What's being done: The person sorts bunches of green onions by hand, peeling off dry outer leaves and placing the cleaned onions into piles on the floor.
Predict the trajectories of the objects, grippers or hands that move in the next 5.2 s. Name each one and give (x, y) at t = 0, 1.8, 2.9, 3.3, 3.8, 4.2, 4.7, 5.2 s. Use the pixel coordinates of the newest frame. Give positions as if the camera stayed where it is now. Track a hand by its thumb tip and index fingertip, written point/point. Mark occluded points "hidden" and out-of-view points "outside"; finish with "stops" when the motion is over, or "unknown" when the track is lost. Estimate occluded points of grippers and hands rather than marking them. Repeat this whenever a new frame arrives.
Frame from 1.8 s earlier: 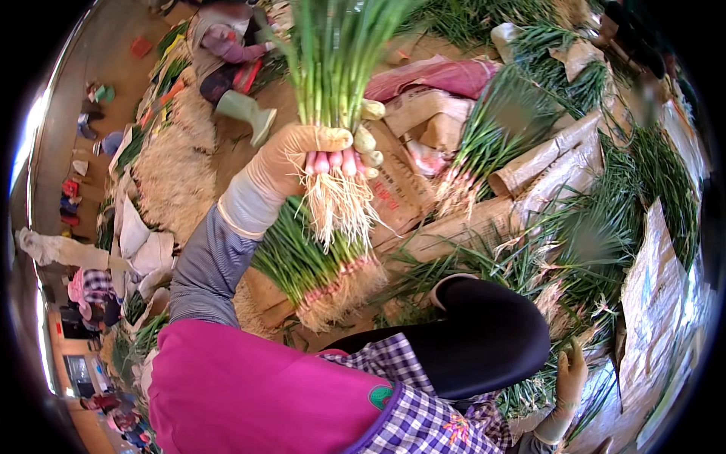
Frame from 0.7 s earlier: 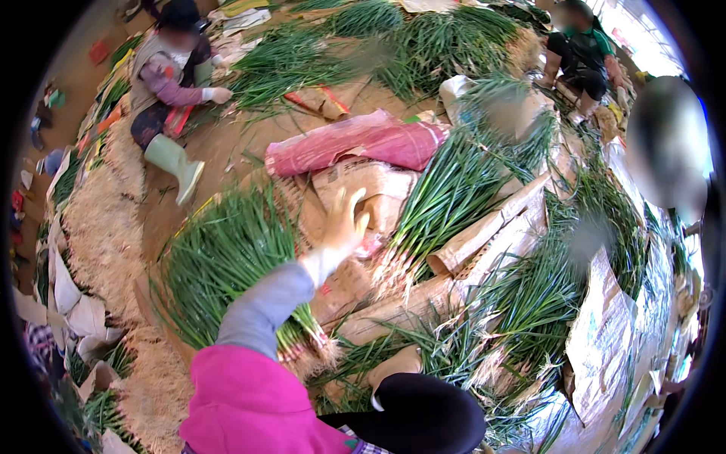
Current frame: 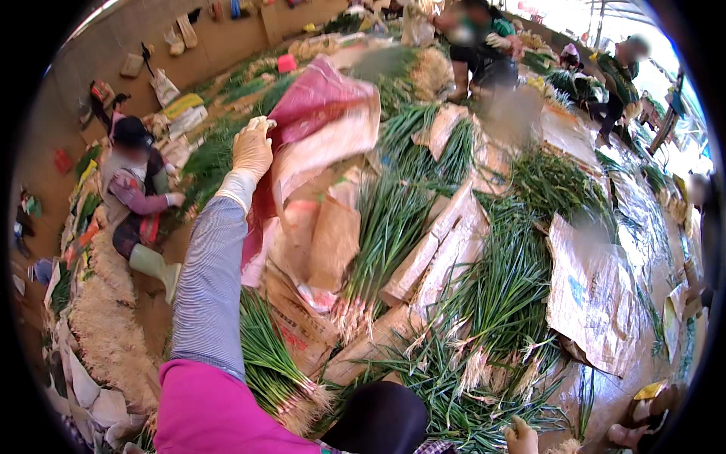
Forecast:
bunch of green onions with pink bulbs: hidden hidden (609, 414) (583, 413) (548, 379) (562, 392) (559, 394) (567, 403)

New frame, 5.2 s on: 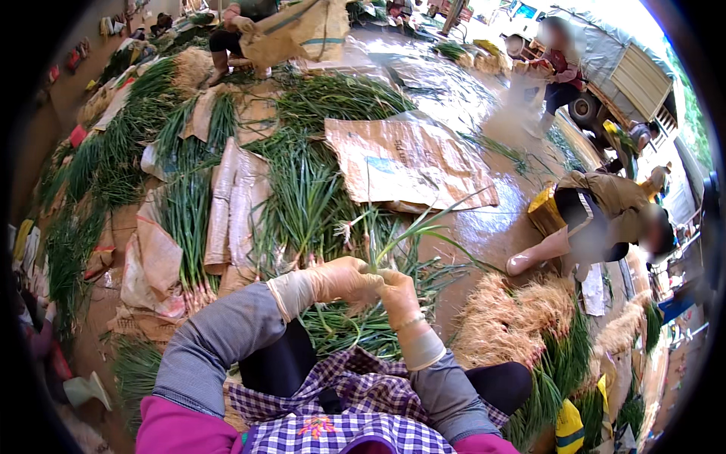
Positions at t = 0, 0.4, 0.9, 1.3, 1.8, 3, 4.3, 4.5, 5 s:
bunch of green onions with pink bulbs: (394, 244) (336, 235) (317, 238) (285, 222) (288, 234) (266, 245) (280, 248) (280, 251) (252, 243)
left hand: (382, 279)/(378, 284) (316, 249)/(328, 256) (294, 258)/(297, 263) (278, 249)/(281, 253) (291, 257)/(296, 261) (279, 265)/(280, 266) (295, 279)/(294, 278) (289, 276)/(290, 275) (260, 260)/(266, 259)
right hand: (370, 277)/(365, 278) (340, 235)/(321, 230) (310, 243)/(297, 245) (331, 258)/(335, 267) (341, 227)/(338, 231) (310, 254)/(313, 256) (294, 278)/(292, 279) (287, 265)/(293, 272) (312, 249)/(319, 252)

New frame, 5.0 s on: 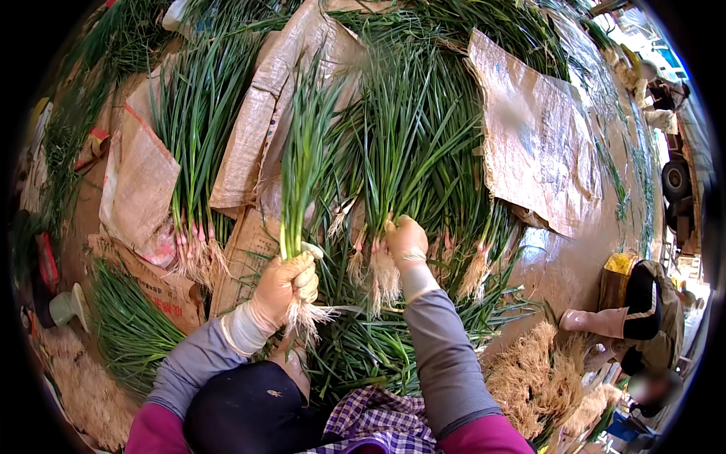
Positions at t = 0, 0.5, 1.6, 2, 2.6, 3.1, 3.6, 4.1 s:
bunch of green onions with pink bulbs: (297, 199) (327, 218) (286, 199) (301, 209) (339, 208) (328, 224) (318, 216) (297, 201)
handful of unpeeled green onions: (395, 176) (395, 176) (445, 174) (427, 186) stops
left hand: (306, 254)/(318, 254) (338, 282)/(346, 285) (303, 279)/(309, 272) (312, 272)/(313, 267) (355, 283)/(352, 274) (329, 287)/(347, 294) (306, 284)/(301, 289) (287, 260)/(299, 260)
right hand: (391, 219)/(397, 225) (363, 257)/(361, 259) (459, 228)/(458, 207) (449, 241)/(449, 241) (357, 258)/(363, 265) (364, 309)/(370, 299) (334, 252)/(337, 261) (372, 202)/(375, 208)

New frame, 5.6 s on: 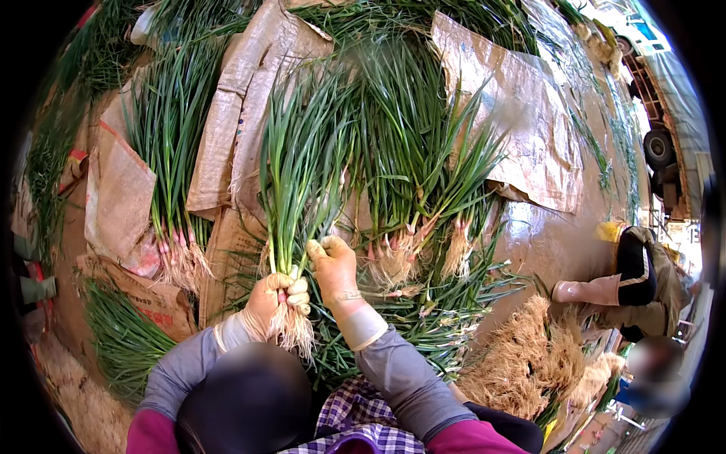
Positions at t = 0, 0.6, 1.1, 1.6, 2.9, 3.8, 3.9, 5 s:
bunch of green onions with pink bulbs: (292, 210) (287, 207) (325, 205) (288, 206) (232, 167) (262, 195) (257, 199) (295, 215)
left hand: (287, 280)/(290, 281) (301, 279)/(310, 272) (333, 292)/(336, 287) (289, 278)/(297, 277) (253, 246)/(270, 225) (281, 277)/(283, 266) (279, 279)/(280, 269) (314, 293)/(315, 291)
right hand: (314, 242)/(315, 248) (427, 191)/(421, 199) (336, 259)/(344, 256) (374, 279)/(380, 277) (389, 269)/(393, 272) (391, 217)/(396, 214) (396, 208)/(399, 204) (349, 251)/(348, 260)

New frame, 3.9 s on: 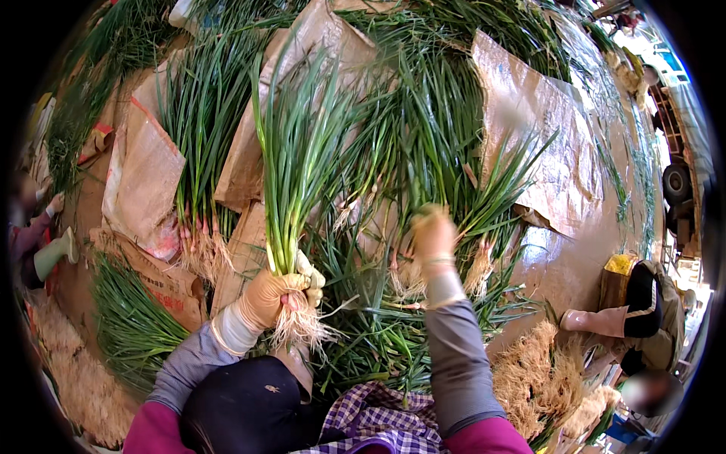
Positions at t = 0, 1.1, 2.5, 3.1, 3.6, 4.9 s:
bunch of green onions with pink bulbs: (289, 199) (323, 218) (313, 214) (318, 216) (314, 214) (274, 202)
small clump of green onions: hidden (479, 202) (479, 202) (479, 202) (479, 202) (459, 182)
left hand: (304, 281)/(305, 270) (334, 297)/(335, 295) (325, 299)/(328, 291) (320, 300)/(333, 288) (314, 298)/(319, 288) (277, 277)/(292, 254)
right hand: (421, 222)/(424, 218) (372, 260)/(370, 268) (348, 264)/(353, 273) (338, 248)/(328, 249) (348, 250)/(348, 256) (460, 238)/(459, 234)

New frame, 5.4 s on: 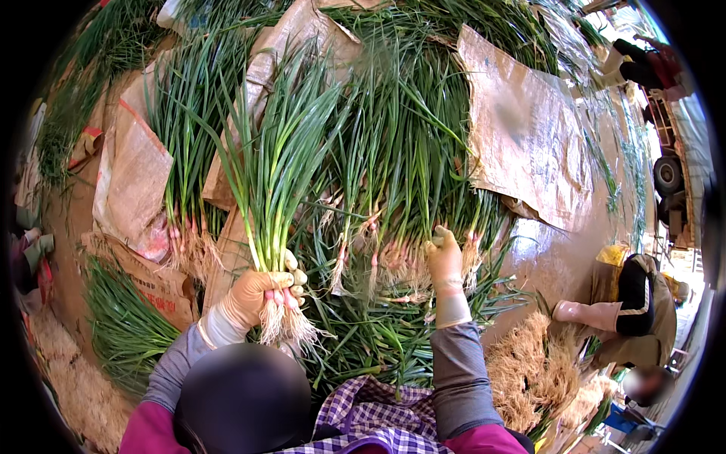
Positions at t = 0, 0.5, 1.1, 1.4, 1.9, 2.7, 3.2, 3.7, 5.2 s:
bunch of green onions with pink bulbs: (270, 204) (281, 204) (280, 202) (241, 204) (257, 200) (291, 207) (237, 197) (265, 205) (291, 226)
left hand: (288, 279)/(292, 262) (303, 295)/(304, 281) (282, 286)/(287, 270) (227, 310)/(242, 290) (270, 279)/(271, 257) (294, 289)/(301, 277) (239, 290)/(243, 268) (280, 290)/(280, 271) (301, 310)/(311, 296)
right hand: (430, 240)/(434, 232) (369, 234)/(368, 236) (341, 297)/(350, 296) (423, 221)/(428, 221) (402, 225)/(401, 225) (334, 239)/(337, 253) (373, 214)/(380, 207) (407, 225)/(417, 222) (331, 268)/(333, 271)

